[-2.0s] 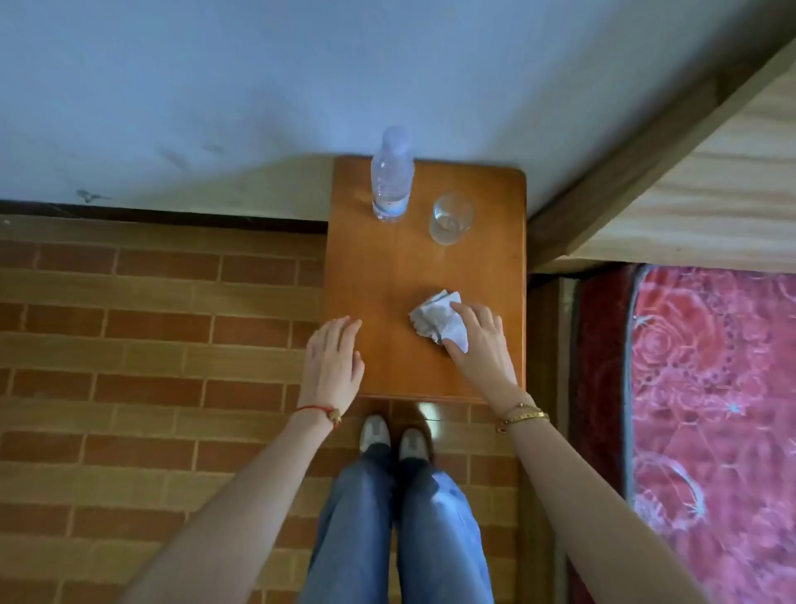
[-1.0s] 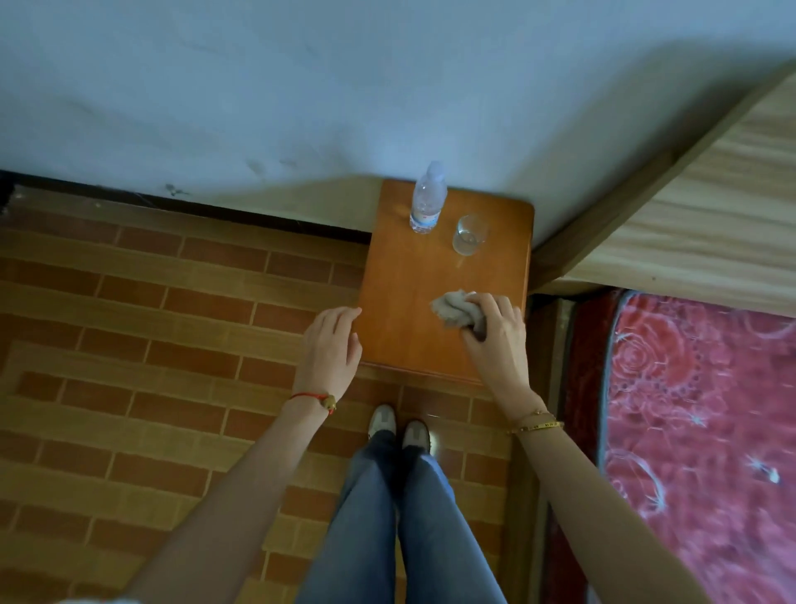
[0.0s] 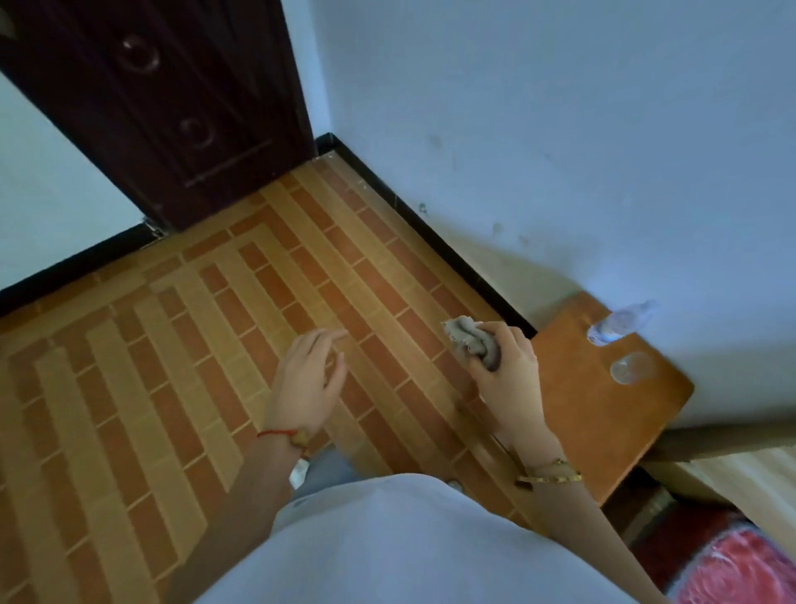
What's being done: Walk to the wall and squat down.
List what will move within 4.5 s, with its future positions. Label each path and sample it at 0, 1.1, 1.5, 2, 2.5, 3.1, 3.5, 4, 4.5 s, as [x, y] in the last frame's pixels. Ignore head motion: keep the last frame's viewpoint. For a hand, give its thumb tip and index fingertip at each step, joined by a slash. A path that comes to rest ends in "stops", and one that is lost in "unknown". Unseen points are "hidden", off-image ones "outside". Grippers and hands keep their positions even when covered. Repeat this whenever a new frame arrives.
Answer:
crumpled gray rag: [473, 340] outside outside outside outside outside outside outside outside
left hand: [338, 353]/[343, 334] outside outside outside outside outside outside outside outside
right hand: [468, 354]/[476, 331] outside outside outside outside outside outside outside outside

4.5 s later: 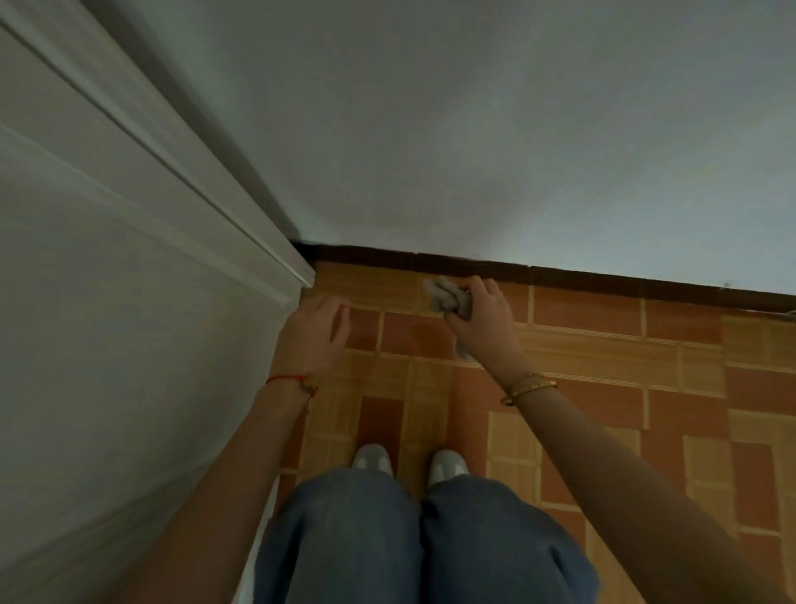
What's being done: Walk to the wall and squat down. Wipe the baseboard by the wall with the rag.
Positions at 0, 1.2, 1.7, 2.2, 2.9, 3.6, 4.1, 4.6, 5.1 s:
crumpled gray rag: [449, 300] [353, 291] [347, 280] [369, 277] [340, 284] [325, 282] [376, 277] [356, 277] [351, 279]
left hand: [342, 310]/[346, 311] [344, 332]/[343, 314] [328, 337]/[323, 319] stops
right hand: [445, 310]/[458, 294] [361, 298]/[354, 287] [354, 289]/[348, 276] [377, 288]/[373, 275] [345, 301]/[347, 281] [326, 292]/[329, 276] [382, 287]/[383, 276] [362, 287]/[362, 277] [357, 289]/[355, 275]

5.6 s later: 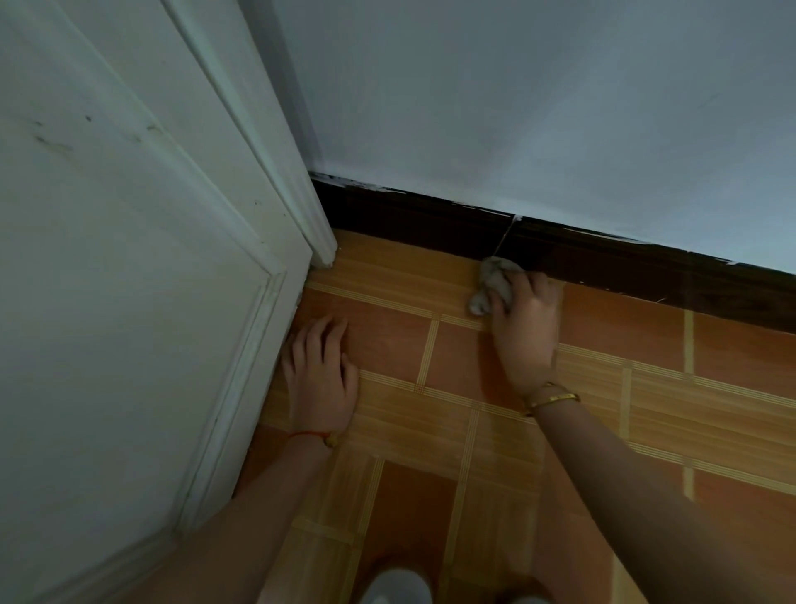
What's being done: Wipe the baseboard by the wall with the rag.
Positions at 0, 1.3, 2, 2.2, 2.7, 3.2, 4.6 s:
crumpled gray rag: [495, 281] [460, 241] [434, 228] [347, 217] [432, 219] [417, 233] [565, 255]
left hand: [344, 355]/[340, 324] [344, 356]/[341, 325] [344, 357]/[340, 325] [346, 357]/[338, 322] [345, 357]/[341, 324] [344, 356]/[341, 324] [367, 349]/[362, 319]
right hand: [499, 296]/[507, 279] [459, 234]/[477, 238] [432, 225]/[453, 228] [349, 221]/[367, 218] [431, 212]/[448, 226] [419, 227]/[435, 237] [561, 249]/[580, 261]

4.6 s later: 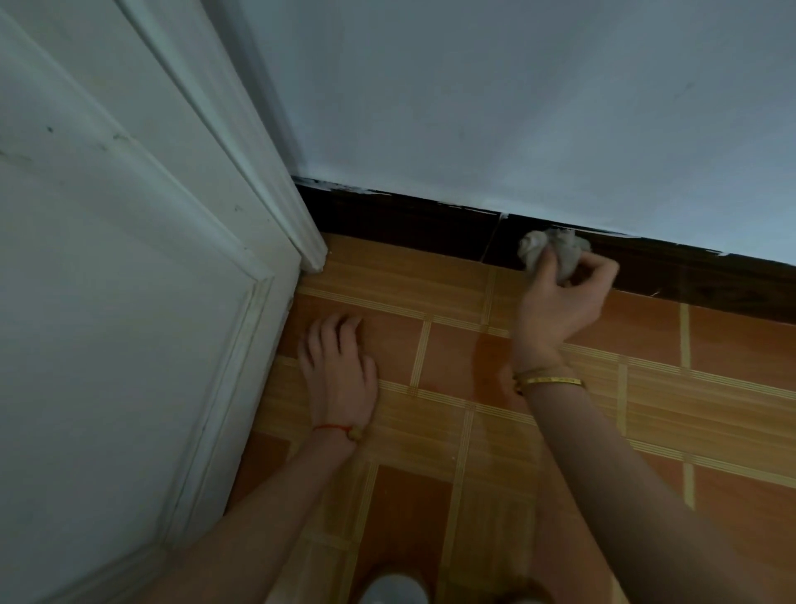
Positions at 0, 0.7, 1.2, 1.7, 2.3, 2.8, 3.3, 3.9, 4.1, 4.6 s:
crumpled gray rag: [553, 252] [545, 281] [521, 281] [503, 281] [563, 293] [595, 300] [529, 289] [546, 254] [612, 266] [557, 253]
left hand: [359, 352]/[354, 323] [410, 347]/[411, 314] [410, 346]/[409, 314] [410, 347]/[409, 314] [413, 345]/[410, 316] [467, 342]/[463, 310] stops
right hand: [550, 246]/[569, 256] [543, 282]/[557, 278] [526, 287]/[537, 275] [509, 284]/[520, 270] [570, 299]/[585, 285] [599, 314]/[615, 294] [537, 304]/[543, 281] [548, 255]/[564, 249] [614, 270]/[632, 265] [566, 256]/[582, 246]

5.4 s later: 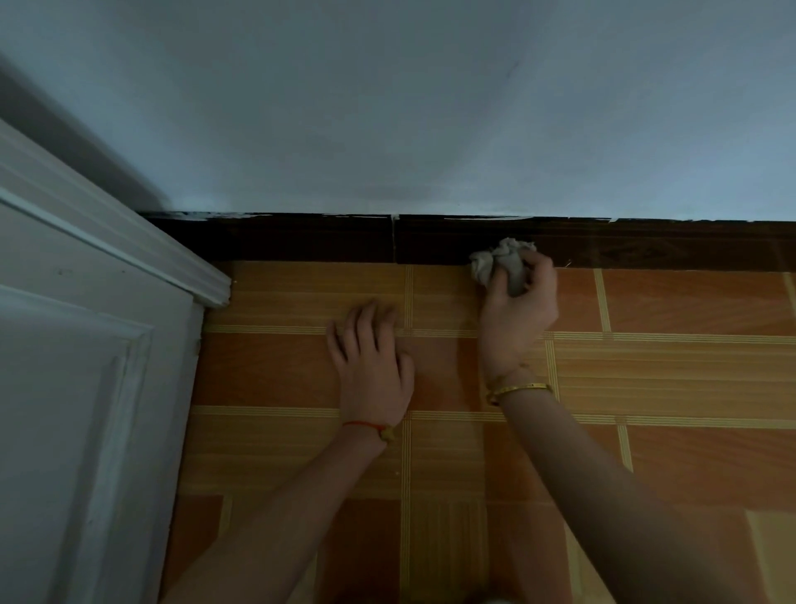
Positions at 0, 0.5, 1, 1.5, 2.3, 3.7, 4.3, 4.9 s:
crumpled gray rag: [502, 263] [485, 271] [448, 278] [529, 250] [550, 250] [625, 244] [568, 274] [573, 276]
left hand: [397, 347]/[388, 312] [396, 347]/[389, 313] [396, 349]/[387, 316] [397, 351]/[387, 315] [396, 352]/[387, 314] [447, 349]/[439, 319] [453, 344]/[446, 310] [456, 343]/[448, 310]
right hand: [502, 270]/[517, 258] [489, 278]/[499, 261] [457, 290]/[455, 266] [532, 251]/[546, 241] [552, 255]/[566, 245] [628, 248]/[644, 239] [570, 287]/[581, 268] [576, 287]/[586, 268]

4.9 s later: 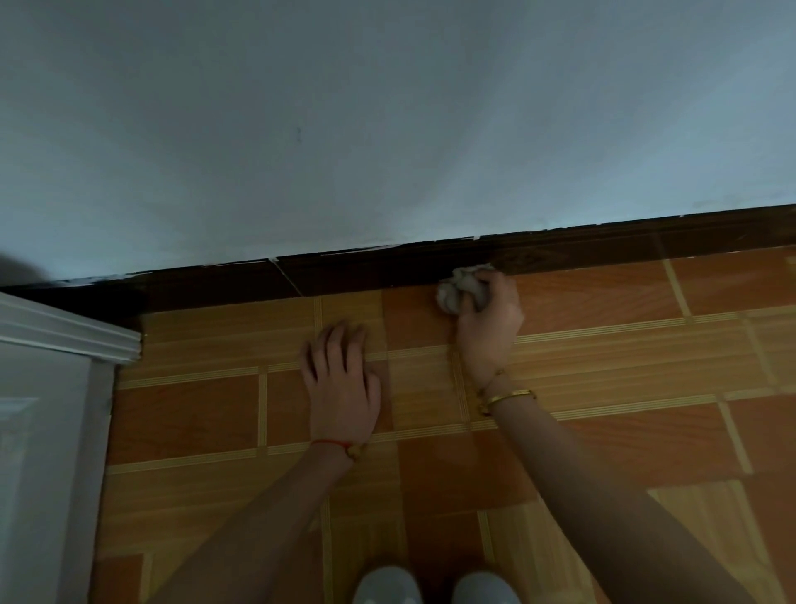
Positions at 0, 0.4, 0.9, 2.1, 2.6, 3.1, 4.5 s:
crumpled gray rag: [466, 288] [429, 294] [446, 271] [436, 269] [489, 265] [522, 258] [485, 291]
right hand: [471, 298]/[476, 279] [438, 307]/[438, 285] [449, 274]/[459, 262] [446, 272]/[455, 259] [489, 270]/[502, 258] [527, 258]/[540, 247] [494, 299]/[496, 276]

